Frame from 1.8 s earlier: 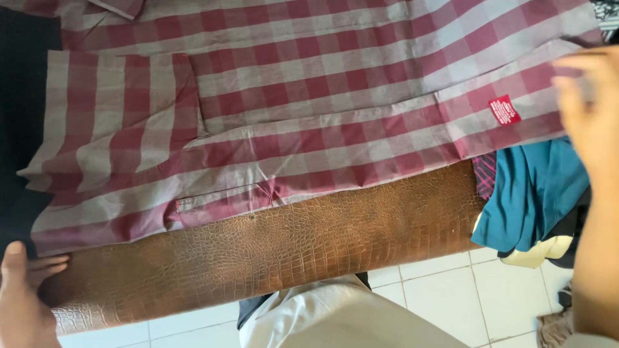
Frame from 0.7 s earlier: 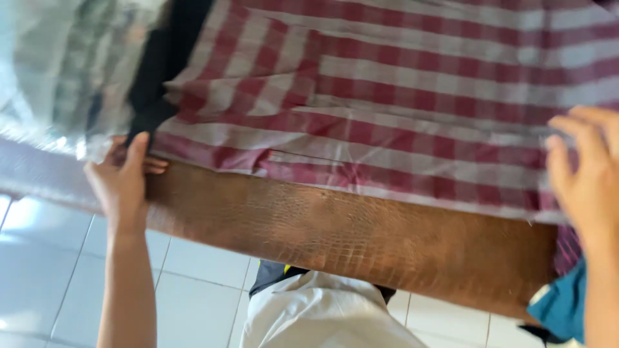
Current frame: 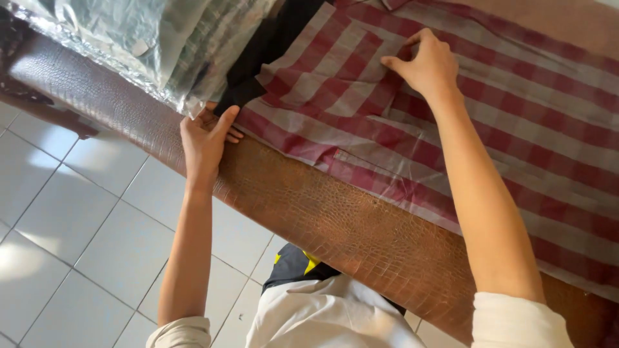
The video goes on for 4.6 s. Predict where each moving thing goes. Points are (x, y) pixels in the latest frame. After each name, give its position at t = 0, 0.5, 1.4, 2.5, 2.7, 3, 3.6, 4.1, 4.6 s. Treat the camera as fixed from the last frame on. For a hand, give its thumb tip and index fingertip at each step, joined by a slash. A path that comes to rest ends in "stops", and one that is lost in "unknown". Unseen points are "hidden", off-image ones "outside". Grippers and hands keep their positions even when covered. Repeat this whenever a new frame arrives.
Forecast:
maroon and gray checked shirt: (469, 126) (480, 121) (485, 124) (519, 126) (514, 128) stops
left hand: (234, 107)/(229, 109) (229, 104)/(227, 111) (223, 132)/(215, 128) (463, 141)/(466, 118) (466, 142)/(462, 124) (476, 148)/(484, 142) (481, 249)/(521, 201) (478, 266)/(531, 227) (475, 266)/(523, 227)
right hand: (384, 55)/(412, 42) (402, 43)/(415, 39) (422, 91)/(424, 64) (450, 186)/(449, 158) (468, 197)/(466, 175) (476, 217)/(477, 186) (543, 225)/(555, 184) (530, 237)/(544, 202) outside

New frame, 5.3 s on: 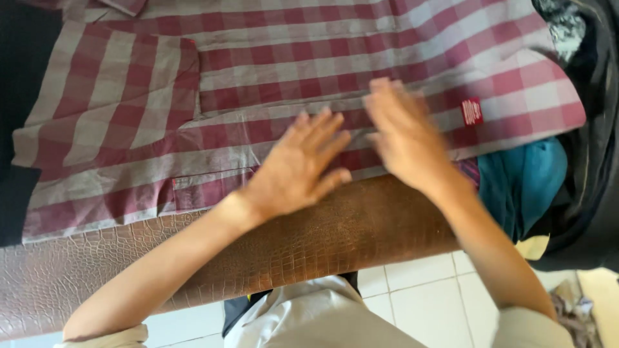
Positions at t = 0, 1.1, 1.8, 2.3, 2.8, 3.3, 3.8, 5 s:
maroon and gray checked shirt: (298, 85) (306, 78) (300, 81) (297, 77) (304, 84) (304, 77) (307, 79) (310, 77)
left hand: (349, 182)/(349, 136) (324, 158)/(327, 111) (326, 166)/(337, 128) (327, 166)/(336, 128) (328, 162)/(336, 117) (326, 163)/(330, 124) (325, 164)/(329, 120) (325, 161)/(330, 117)
right hand: (379, 131)/(375, 93) (466, 81)/(485, 35) (354, 131)/(357, 95) unknown

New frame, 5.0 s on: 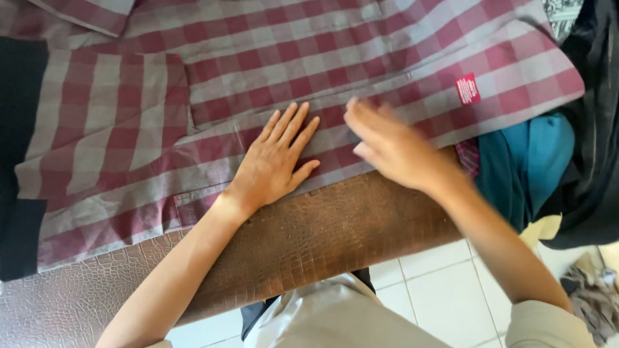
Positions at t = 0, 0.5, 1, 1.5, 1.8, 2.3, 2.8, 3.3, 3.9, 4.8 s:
maroon and gray checked shirt: (292, 83) (291, 87) (292, 87) (290, 93) (289, 94) (289, 92) (289, 92) (283, 92) (293, 83) (285, 86)
left hand: (319, 164)/(318, 119) (318, 165)/(319, 122) (319, 164)/(319, 122) (318, 169)/(317, 126) (318, 168)/(316, 125) (318, 167)/(317, 124) (318, 167)/(316, 124) (316, 171)/(315, 127) (322, 167)/(318, 125) (188, 106)/(150, 63)
right hand: (367, 136)/(355, 105) (428, 97)/(444, 59) (468, 67)/(495, 25) (348, 78)/(352, 47) (304, 96)/(305, 66) (326, 46)/(334, 19) (313, 37)/(321, 7) (268, 82)/(260, 43) (261, 98)/(250, 53) (318, 50)/(315, 21)

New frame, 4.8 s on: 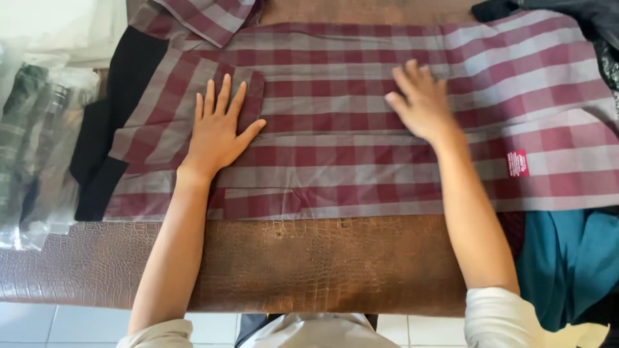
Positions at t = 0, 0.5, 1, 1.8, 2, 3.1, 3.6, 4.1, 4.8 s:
left hand: (261, 122)/(242, 81) (293, 119)/(276, 74) (311, 104)/(300, 69) (320, 107)/(310, 70) (332, 113)/(334, 83) (295, 88)/(292, 63) (251, 77)/(231, 44) (258, 77)/(234, 45) (186, 74)/(155, 42)
right hand: (387, 95)/(392, 68) (389, 89)/(401, 57) (356, 100)/(356, 70) (390, 81)/(398, 57) (339, 114)/(330, 83) (328, 114)/(322, 85) (375, 93)/(380, 65) (398, 81)/(411, 59) (289, 96)/(291, 66)

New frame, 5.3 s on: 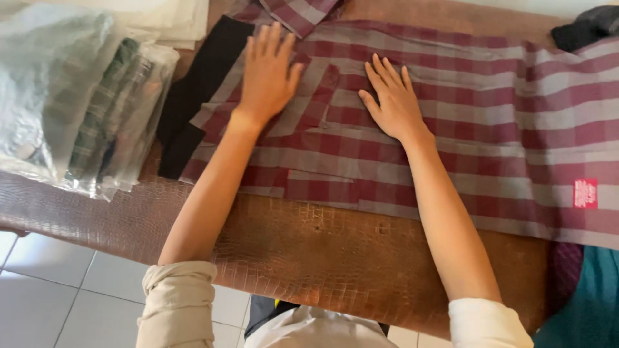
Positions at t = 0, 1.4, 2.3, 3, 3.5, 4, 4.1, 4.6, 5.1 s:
maroon and gray checked shirt: (414, 118) (402, 116) (466, 123) (419, 122) (425, 117) (420, 114) (417, 117) (420, 114) (417, 123)
left hand: (297, 66)/(286, 34) (315, 84)/(305, 51) (385, 86)/(378, 49) (359, 127)/(352, 89) (382, 115)/(365, 83) (527, 78)/(528, 57) (521, 81)/(523, 58) (517, 93)/(517, 59) (523, 76)/(530, 41)
right hand: (361, 91)/(368, 63) (449, 91)/(467, 64) (431, 126)/(445, 92) (510, 85)/(531, 62) (532, 72)/(562, 45) (469, 97)/(485, 61) (483, 97)/(494, 59) (601, 70)/outside (546, 55)/(565, 29)

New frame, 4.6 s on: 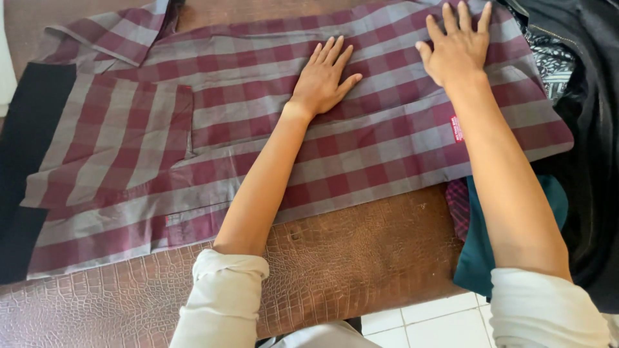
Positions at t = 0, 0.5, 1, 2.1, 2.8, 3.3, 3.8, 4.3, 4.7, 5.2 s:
maroon and gray checked shirt: (292, 114) (294, 123) (291, 127) (274, 111) (275, 113) (275, 110) (275, 126) (284, 130) (278, 130) (276, 126)
left hand: (360, 75)/(351, 46) (361, 59)/(356, 28) (359, 61)/(351, 32) (232, 84)/(217, 51) (233, 85)/(216, 50) (235, 84)/(219, 51) (292, 150)/(296, 118) (299, 187)/(294, 142) (298, 186)/(292, 141) (311, 211)/(312, 163)
right hand: (414, 41)/(425, 16) (372, 37)/(379, 12) (419, 15)/outside (378, 35)/(398, 6) (288, 56)/(289, 26) (411, 19)/outside (285, 174)/(282, 143) (416, 127)/(432, 89) (447, 115)/(464, 75) (353, 185)/(352, 144)

